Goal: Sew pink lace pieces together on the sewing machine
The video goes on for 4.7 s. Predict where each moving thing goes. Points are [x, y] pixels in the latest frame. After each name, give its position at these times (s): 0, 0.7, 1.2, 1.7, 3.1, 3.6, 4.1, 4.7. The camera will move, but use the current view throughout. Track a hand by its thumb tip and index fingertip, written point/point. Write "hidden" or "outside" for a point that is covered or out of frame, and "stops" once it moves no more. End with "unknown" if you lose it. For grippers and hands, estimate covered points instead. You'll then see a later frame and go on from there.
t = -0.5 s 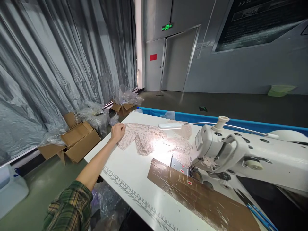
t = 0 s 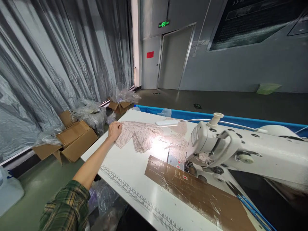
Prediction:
pink scalloped lace piece: [136, 134] [135, 133] [137, 133] [170, 206] [203, 230] [197, 212] [185, 194] [164, 192]
left hand: [121, 125]/[123, 127] [126, 127]/[127, 128] [133, 136]/[136, 131] [135, 137]/[137, 129] [165, 192]/[183, 192] [178, 198]/[186, 190] [176, 181]/[180, 176] [165, 174]/[164, 161]

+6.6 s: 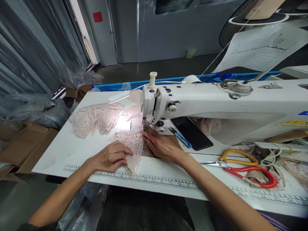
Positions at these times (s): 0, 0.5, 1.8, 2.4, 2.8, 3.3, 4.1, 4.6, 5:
pink scalloped lace piece: [132, 148] [131, 148] [132, 150] [131, 156] [131, 157] [133, 154] [134, 153] stops
left hand: [126, 162]/[125, 163] [127, 162]/[126, 164] [132, 154]/[137, 144] [138, 148]/[142, 136] [140, 147]/[142, 136] [143, 145]/[143, 134] stops
right hand: [147, 140]/[140, 132] [149, 145]/[140, 139] [152, 151]/[141, 147] [151, 152]/[141, 147] [151, 152]/[141, 147] [153, 145]/[145, 141] [151, 145]/[144, 141] [152, 145]/[145, 141] [154, 144]/[144, 137]

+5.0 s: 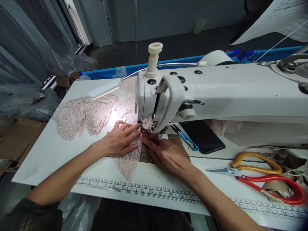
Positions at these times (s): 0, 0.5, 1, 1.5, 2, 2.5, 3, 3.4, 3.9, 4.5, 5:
pink scalloped lace piece: [128, 156] [128, 156] [127, 155] [129, 154] [132, 149] [128, 139] [129, 133] stops
left hand: [137, 145]/[140, 132] [137, 145]/[140, 131] [137, 145]/[140, 131] [138, 144]/[139, 134] [140, 137]/[138, 129] [136, 117]/[135, 115] [131, 150]/[133, 147] [130, 153]/[129, 156] [131, 151]/[135, 148] [133, 154]/[139, 153] [135, 155]/[138, 154]
right hand: [151, 147]/[140, 137] [150, 147]/[139, 140] [148, 148]/[139, 141] [148, 145]/[140, 137] [148, 143]/[140, 135] [147, 143]/[139, 134] [154, 139]/[148, 134] [147, 150]/[143, 144] [141, 153]/[139, 152] [146, 164]/[139, 162] [152, 138]/[144, 135]

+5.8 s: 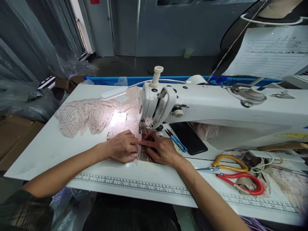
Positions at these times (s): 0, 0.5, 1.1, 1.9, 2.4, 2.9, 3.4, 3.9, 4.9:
pink scalloped lace piece: [128, 130] [128, 130] [128, 127] [128, 126] [127, 128] [126, 129] [127, 128] [127, 125] [127, 121]
left hand: [134, 153]/[134, 153] [135, 146]/[137, 146] [134, 145]/[138, 144] [135, 144]/[136, 146] [137, 148]/[137, 150] [137, 148]/[138, 150] [135, 152]/[138, 152] [136, 148]/[137, 147] [136, 144]/[138, 138]
right hand: [146, 147]/[137, 142] [145, 143]/[139, 137] [153, 138]/[148, 135] [151, 138]/[144, 135] [147, 145]/[138, 140] [147, 146]/[138, 142] [146, 148]/[138, 145] [147, 145]/[138, 137] [147, 142]/[139, 136]

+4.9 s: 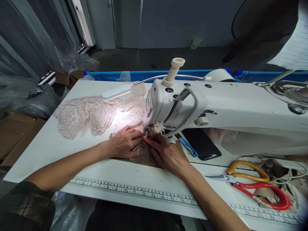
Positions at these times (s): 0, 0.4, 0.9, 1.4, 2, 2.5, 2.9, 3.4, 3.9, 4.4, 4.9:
pink scalloped lace piece: [131, 122] [131, 119] [131, 117] [132, 115] [134, 103] [136, 102] [131, 112] stops
pink scalloped lace piece: [87, 116] [87, 116] [87, 116] [87, 116] [87, 116] [87, 116] [87, 116] [89, 114] [82, 117] [120, 197] [138, 169]
left hand: [140, 148]/[143, 140] [142, 146]/[143, 137] [142, 144]/[143, 137] [140, 139]/[142, 135] [144, 108]/[143, 110] [144, 109]/[147, 101] [121, 122]/[122, 114] [82, 109]/[83, 109] [80, 111]/[85, 104] [133, 207]/[146, 179] [125, 144]/[127, 145]
right hand: [153, 146]/[144, 138] [155, 142]/[148, 135] [159, 135]/[158, 140] [158, 140]/[156, 139] [158, 140]/[154, 138] [157, 139]/[153, 134] [156, 137]/[151, 132] [155, 137]/[152, 130] [155, 138]/[151, 133] [137, 202]/[130, 198] [154, 152]/[158, 154]

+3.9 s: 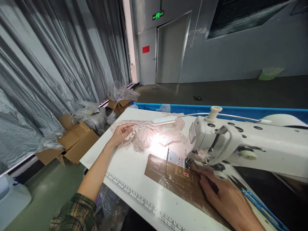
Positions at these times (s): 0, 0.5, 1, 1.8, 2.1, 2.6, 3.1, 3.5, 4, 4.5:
pink scalloped lace piece: [134, 133] [166, 204] [181, 197] [191, 196] [172, 188] [167, 185] [170, 185] [169, 186] [169, 184] [168, 186]
left hand: [134, 129]/[135, 125] [178, 217]/[192, 199] [167, 167]/[167, 170] [174, 193]/[176, 179] [178, 186]/[173, 164] [163, 170]/[163, 157] [169, 171]/[163, 154] [170, 174]/[161, 153] [169, 175]/[162, 155] [164, 219]/[164, 209]
right hand: [202, 176]/[195, 170] [181, 224]/[172, 218] [201, 187]/[206, 195] [202, 179]/[205, 183] [189, 166]/[179, 163] [194, 190]/[182, 176] [195, 185]/[184, 167] [199, 192]/[187, 179] [197, 193]/[183, 175] [192, 180]/[180, 163]

